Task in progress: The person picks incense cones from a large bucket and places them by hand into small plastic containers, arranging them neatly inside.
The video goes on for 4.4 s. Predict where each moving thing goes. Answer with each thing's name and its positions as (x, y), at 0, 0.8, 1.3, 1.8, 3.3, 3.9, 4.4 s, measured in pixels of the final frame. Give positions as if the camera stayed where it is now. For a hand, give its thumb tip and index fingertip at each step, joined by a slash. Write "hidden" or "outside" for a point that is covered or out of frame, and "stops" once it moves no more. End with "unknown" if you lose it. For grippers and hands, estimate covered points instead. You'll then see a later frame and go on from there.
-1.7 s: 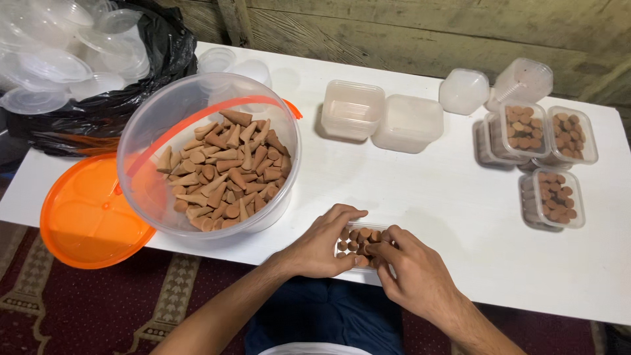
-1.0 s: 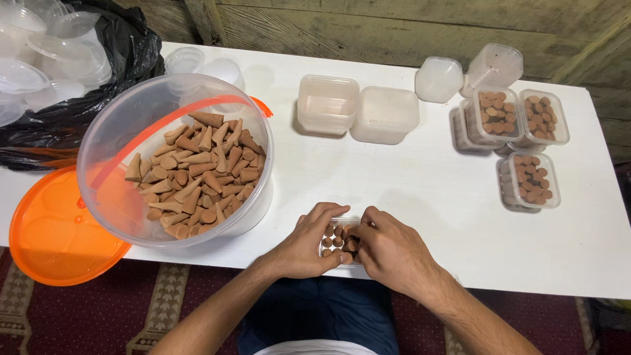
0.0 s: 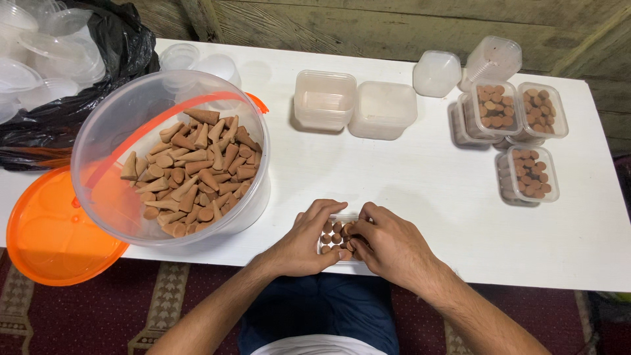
left hand: (339, 257)/(347, 208) (340, 257)/(347, 207) (341, 259)/(347, 208) (340, 257)/(347, 208) (341, 256)/(348, 206) (329, 260)/(328, 211) (164, 246)/(187, 225)
right hand: (359, 242)/(355, 235) (358, 245)/(355, 233) (352, 241)/(350, 239) (349, 236)/(350, 237) (356, 235)/(357, 236) (350, 226)/(347, 218) (250, 171)/(240, 162)

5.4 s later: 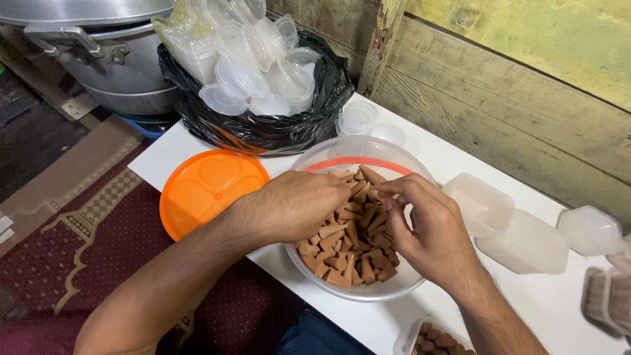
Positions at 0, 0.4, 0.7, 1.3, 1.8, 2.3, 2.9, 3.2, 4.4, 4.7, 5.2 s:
left hand: (330, 207)/(338, 209) (327, 211)/(338, 212) (326, 214)/(335, 221) (330, 238)/(332, 244) (339, 247)/(344, 252) (342, 223)/(347, 228) (348, 186)/(362, 190) (341, 194)/(382, 183) (340, 209)/(341, 206) (324, 202)/(329, 202) (340, 207)/(337, 208)
right hand: (393, 202)/(378, 190) (397, 201)/(383, 191) (398, 201)/(386, 190) (409, 193)/(408, 161) (410, 193)/(414, 162) (427, 191)/(432, 159) (443, 182)/(451, 157) (438, 185)/(447, 158) (431, 186)/(438, 160) stops

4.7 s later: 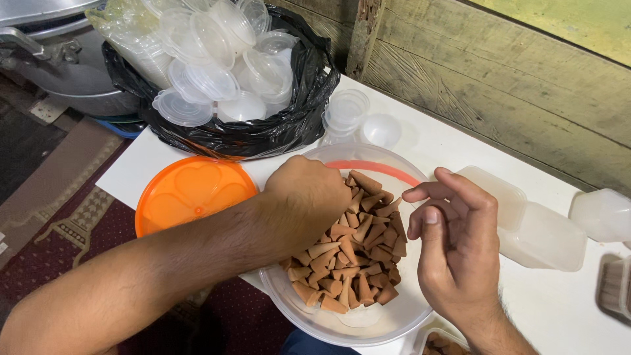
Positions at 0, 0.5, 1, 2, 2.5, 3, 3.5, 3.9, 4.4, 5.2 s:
left hand: (311, 221)/(317, 220) (331, 225)/(328, 224) (335, 222)/(342, 217) (289, 254)/(298, 246) (287, 248)/(296, 252) (287, 253)/(293, 256) (287, 250)/(288, 256) (286, 256)/(291, 256) (293, 246)/(296, 247) (289, 258)/(294, 251)
right hand: (432, 211)/(440, 181) (433, 212)/(439, 179) (433, 212)/(440, 178) (431, 214)/(438, 182) (427, 213)/(438, 182) (426, 214)/(439, 183) (422, 215)/(435, 181) stops

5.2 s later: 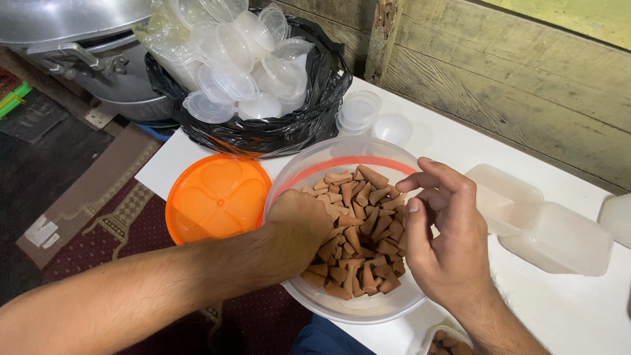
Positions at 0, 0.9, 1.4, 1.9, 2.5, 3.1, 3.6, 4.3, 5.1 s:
brown incense cone: hidden hidden (462, 320) outside outside outside outside outside hidden
left hand: (299, 244)/(305, 239) (301, 216)/(297, 225) (417, 319)/(451, 313) outside outside outside/(444, 349) outside/(450, 353) outside outside
right hand: (418, 202)/(426, 164) (388, 216)/(385, 206) (484, 344)/(498, 340) outside outside outside outside outside outside

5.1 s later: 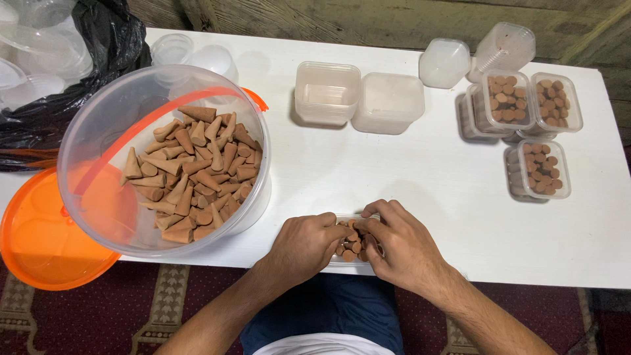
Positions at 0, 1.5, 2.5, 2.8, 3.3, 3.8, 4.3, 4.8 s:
left hand: (338, 236)/(342, 237) (117, 152)/(128, 141) (124, 144)/(146, 132) (110, 145)/(136, 129) (113, 142)/(138, 127) (128, 150)/(138, 146) (138, 157)/(143, 155) (144, 179)/(155, 179)
right hand: (372, 239)/(360, 230) (192, 132)/(163, 128) (200, 147)/(190, 136) (203, 154)/(188, 134) (197, 152)/(183, 140) (195, 154)/(172, 128) (197, 155)/(165, 112) (199, 136)/(168, 85)

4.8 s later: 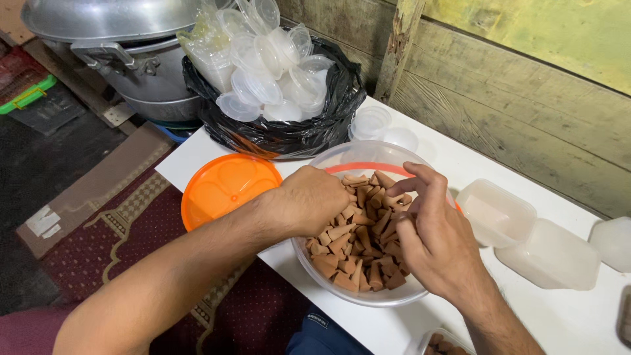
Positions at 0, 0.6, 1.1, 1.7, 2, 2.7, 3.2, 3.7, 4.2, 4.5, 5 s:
left hand: (323, 211)/(328, 214) (315, 217)/(319, 221) (313, 219)/(321, 219) (326, 201)/(343, 197) (325, 206)/(341, 205) (326, 222)/(346, 206) (328, 241)/(346, 231) (330, 242)/(336, 242) (337, 257)/(348, 257) (342, 255)/(351, 254) (325, 193)/(335, 201)

